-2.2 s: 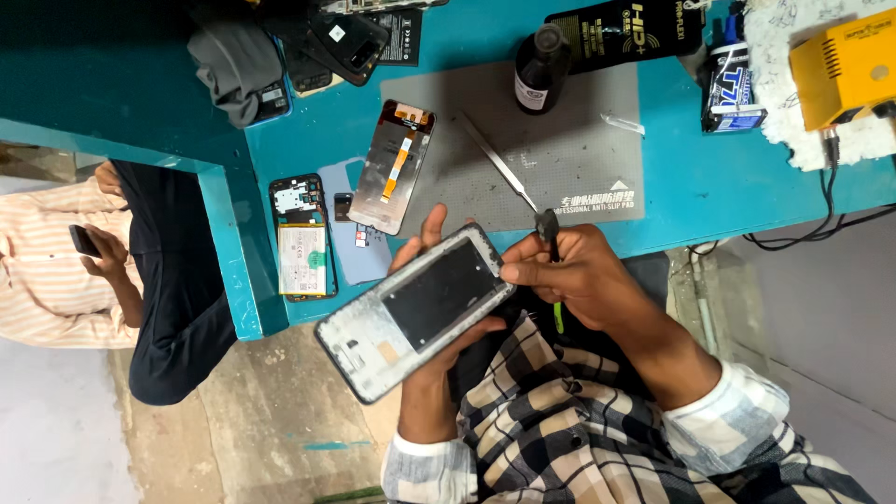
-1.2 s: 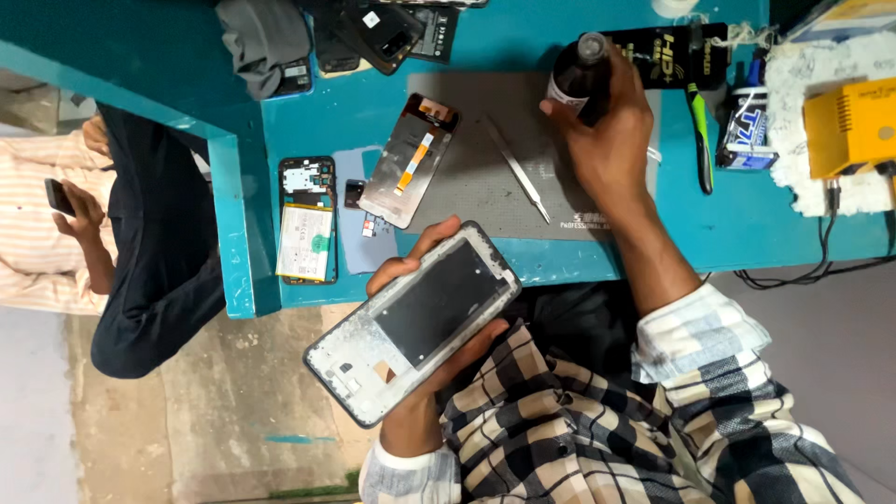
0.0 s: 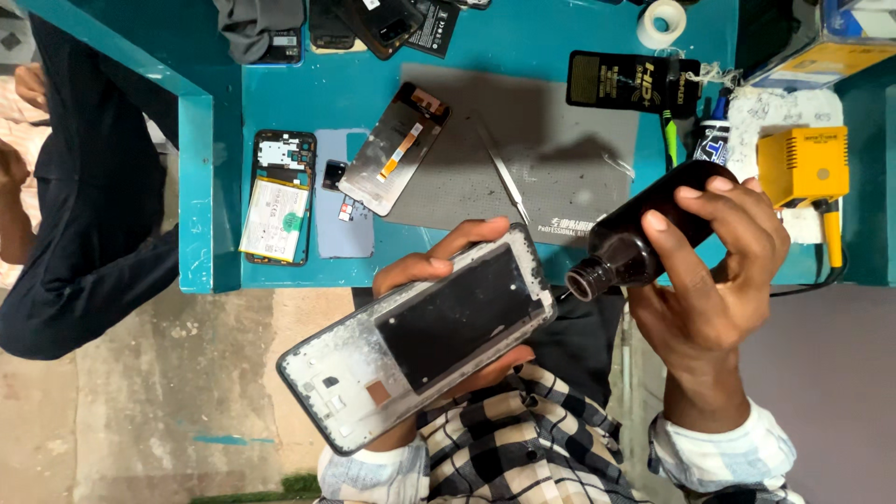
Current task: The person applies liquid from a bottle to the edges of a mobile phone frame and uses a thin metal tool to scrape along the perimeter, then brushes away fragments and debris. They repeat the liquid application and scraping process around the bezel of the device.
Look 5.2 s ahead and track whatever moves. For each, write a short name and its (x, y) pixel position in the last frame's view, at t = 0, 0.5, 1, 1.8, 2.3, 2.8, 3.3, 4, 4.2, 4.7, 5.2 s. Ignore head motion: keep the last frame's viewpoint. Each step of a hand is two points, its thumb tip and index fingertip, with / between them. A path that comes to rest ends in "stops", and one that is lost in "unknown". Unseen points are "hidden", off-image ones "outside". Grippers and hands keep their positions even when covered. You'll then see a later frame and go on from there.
gray phone frame: (416, 337) (415, 339) (417, 337) (416, 333) (416, 326) (416, 326) (419, 325) (401, 254) (411, 234) (411, 226) (414, 213)
dark brown bottle: (655, 227) (662, 225) (668, 221) (671, 229) (669, 230) (664, 231) (663, 229) (600, 151) (569, 129) (559, 144) (559, 144)
metal tweezers: (500, 168) (500, 168) (500, 168) (500, 168) (500, 168) (500, 168) (500, 168) (500, 168) (500, 168) (508, 164) (553, 218)
left hand: (528, 364)/(453, 272) (529, 359)/(456, 275) (536, 351)/(457, 264) (536, 354)/(456, 263) (531, 349)/(459, 260) (530, 347)/(460, 255) (529, 346)/(461, 263) (483, 272)/(421, 187) (479, 251)/(436, 171) (470, 252)/(432, 166) (467, 254)/(421, 145)
right hand: (619, 233)/(647, 219) (622, 232)/(652, 219) (628, 231)/(657, 217) (632, 238)/(652, 230) (644, 248)/(649, 231) (632, 250)/(644, 232) (621, 244)/(648, 227) (561, 166)/(614, 122) (535, 152)/(597, 103) (501, 194)/(515, 181) (536, 233)/(538, 221)

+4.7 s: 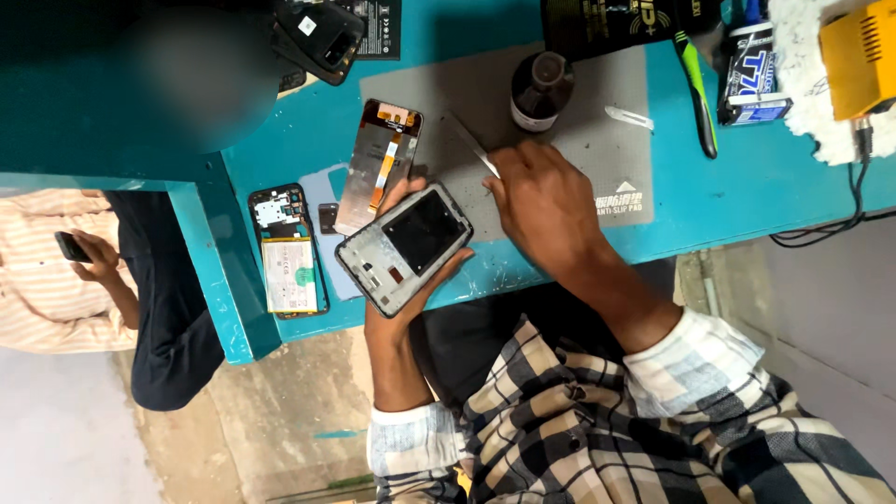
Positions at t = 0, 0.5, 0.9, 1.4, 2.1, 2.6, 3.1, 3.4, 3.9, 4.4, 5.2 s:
gray phone frame: (405, 249) (402, 237) (393, 239) (399, 240) (423, 232) (497, 204) (465, 215) (449, 216) (441, 216) (434, 217) (430, 217)
metal tweezers: (480, 154) (546, 200) (569, 184) (528, 195) (525, 194) (516, 191) (507, 188) (544, 187) (533, 186) (529, 178) (529, 177)
left hand: (474, 255)/(408, 180) (471, 257)/(387, 165) (462, 260)/(408, 185) (471, 265)/(417, 186) (466, 280)/(334, 211) (503, 276)/(465, 135) (495, 267)/(522, 192) (480, 264)/(436, 204) (476, 257)/(424, 204) (474, 256)/(415, 206) (471, 255)/(408, 206)
right hand: (488, 184)/(498, 167) (534, 219)/(536, 202) (530, 216)/(552, 188) (485, 228)/(518, 193) (483, 230)/(518, 193) (479, 255)/(489, 223) (482, 232)/(507, 195) (499, 220)/(530, 186) (488, 219)/(518, 185) (484, 214)/(515, 181) (485, 223)/(515, 184)

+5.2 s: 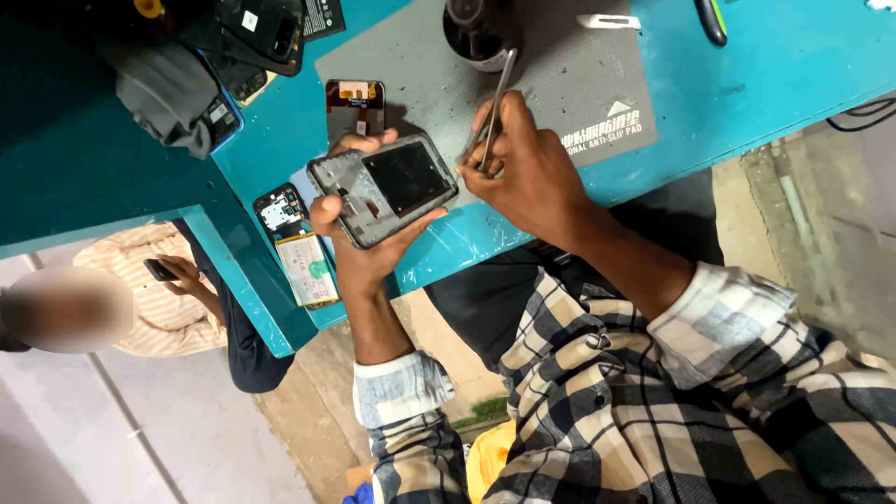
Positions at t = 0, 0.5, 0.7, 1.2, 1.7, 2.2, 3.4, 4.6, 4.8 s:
left hand: (450, 214)/(341, 190) (451, 215)/(350, 187) (449, 214)/(351, 191) (452, 215)/(358, 202) (452, 213)/(362, 192) (448, 212)/(362, 182) (448, 213)/(363, 196) (449, 208)/(357, 203) (450, 210)/(355, 208)
right hand: (465, 173)/(485, 123) (463, 171)/(484, 122) (464, 177)/(484, 127) (459, 184)/(471, 128) (460, 174)/(476, 124) (456, 166)/(476, 115) (460, 177)/(468, 122) stops

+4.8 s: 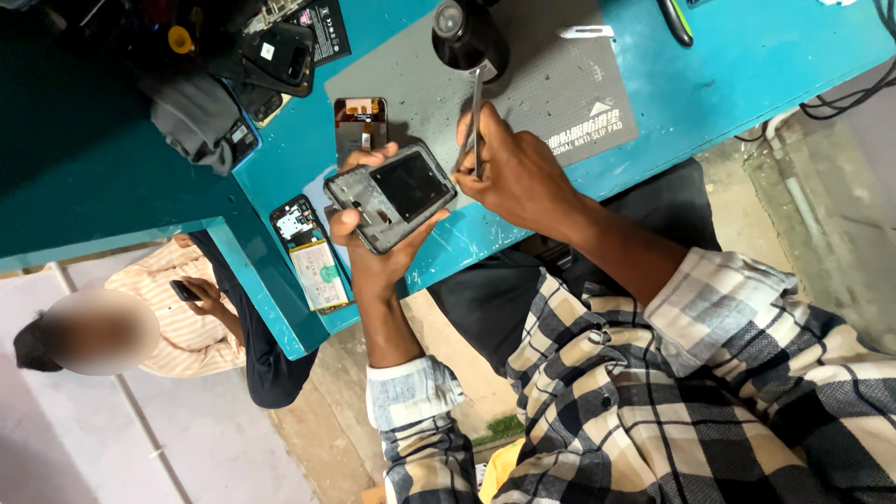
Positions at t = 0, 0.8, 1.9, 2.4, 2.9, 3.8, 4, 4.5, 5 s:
gray phone frame: (391, 196) (388, 194) (385, 194) (387, 195) (398, 195) (389, 179) (384, 181) (376, 169) (346, 197)
metal tweezers: (476, 123) (475, 118) (475, 124) (474, 116) (477, 134) (458, 102) (454, 99) (468, 72) outside
left hand: (450, 211)/(359, 203) (448, 214)/(350, 201) (447, 214)/(345, 200) (449, 212)/(351, 202) (457, 209)/(367, 212) (449, 197)/(359, 192) (446, 194)/(355, 188) (442, 183)/(347, 180) (421, 204)/(281, 222)
right hand: (451, 176)/(460, 128) (450, 172)/(459, 123) (450, 175)/(461, 129) (454, 177)/(458, 128) (468, 181)/(474, 131) (461, 167)/(465, 124) (448, 163)/(451, 120) (448, 153)/(463, 110) (592, 18)/outside

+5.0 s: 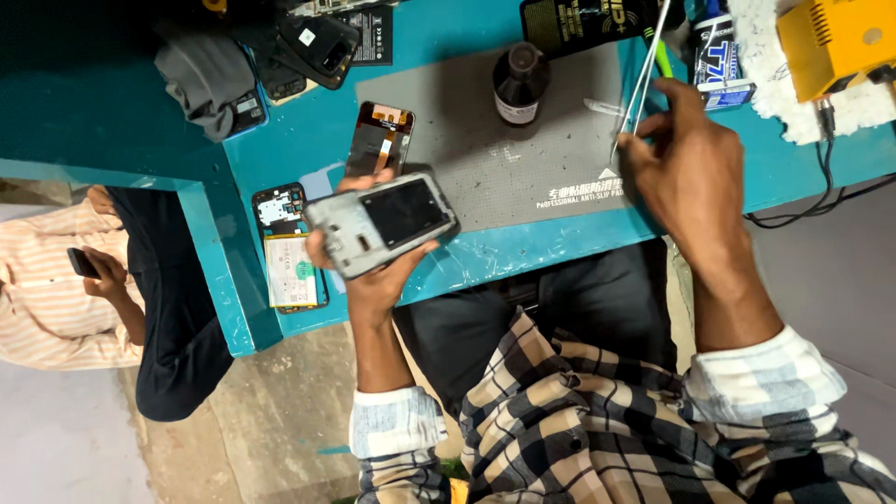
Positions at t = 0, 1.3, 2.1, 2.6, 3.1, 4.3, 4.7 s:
gray phone frame: (382, 224) (317, 306) (373, 288) (332, 278) (325, 297) (342, 329) (412, 284)
green and black toothbrush: (662, 56) (662, 56) (678, 2) (618, 210) (533, 352) (475, 411) (674, 132)
left hand: (443, 248)/(320, 232) (323, 354)/(304, 266) (380, 339)/(377, 234) (348, 358)/(344, 220) (359, 394)/(366, 247) (410, 365)/(333, 260) (490, 298)/(348, 246)
right hand: (621, 137)/(652, 82) (512, 165)/(545, 141) (684, 69)/(688, 30) (635, 196)/(635, 195) (525, 331)/(504, 316) (495, 391)/(468, 386) (671, 140)/(682, 77)

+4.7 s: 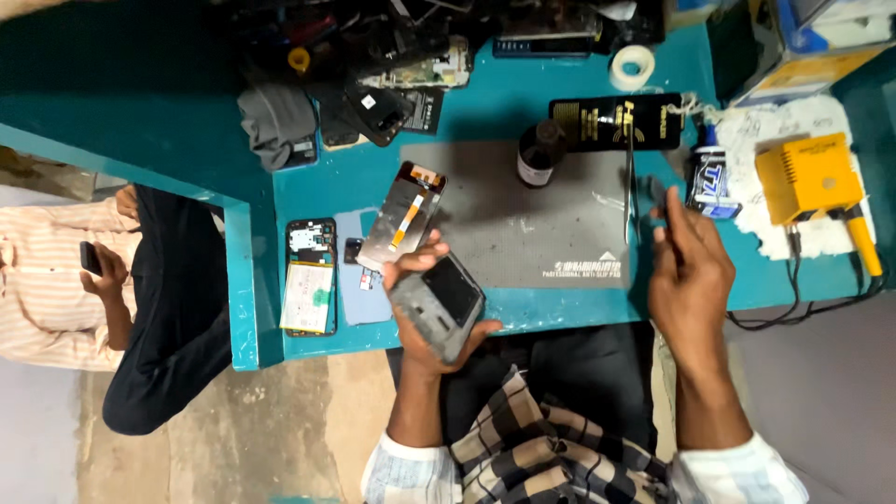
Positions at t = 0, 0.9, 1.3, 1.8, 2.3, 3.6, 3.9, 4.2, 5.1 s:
gray phone frame: (438, 304) (483, 261) (491, 263) (467, 244) (465, 247) (453, 256) stops
metal tweezers: (629, 182) (629, 182) (629, 182) (629, 182) (629, 179) (540, 236) stops
green and black toothbrush: (664, 217) (696, 192) stops
left hand: (501, 328)/(393, 261) (512, 299)/(485, 264) (512, 308)/(481, 258) (494, 281)/(456, 214) (490, 287)/(456, 226) (481, 293)/(446, 261) (480, 297)/(447, 262) (481, 298)/(447, 261) (486, 293)/(443, 247)
right hand: (657, 226)/(670, 180) (502, 340)/(507, 309) (494, 335)/(503, 307) (600, 205)/(614, 185) (628, 205)/(646, 205) (506, 259)/(534, 251) stops

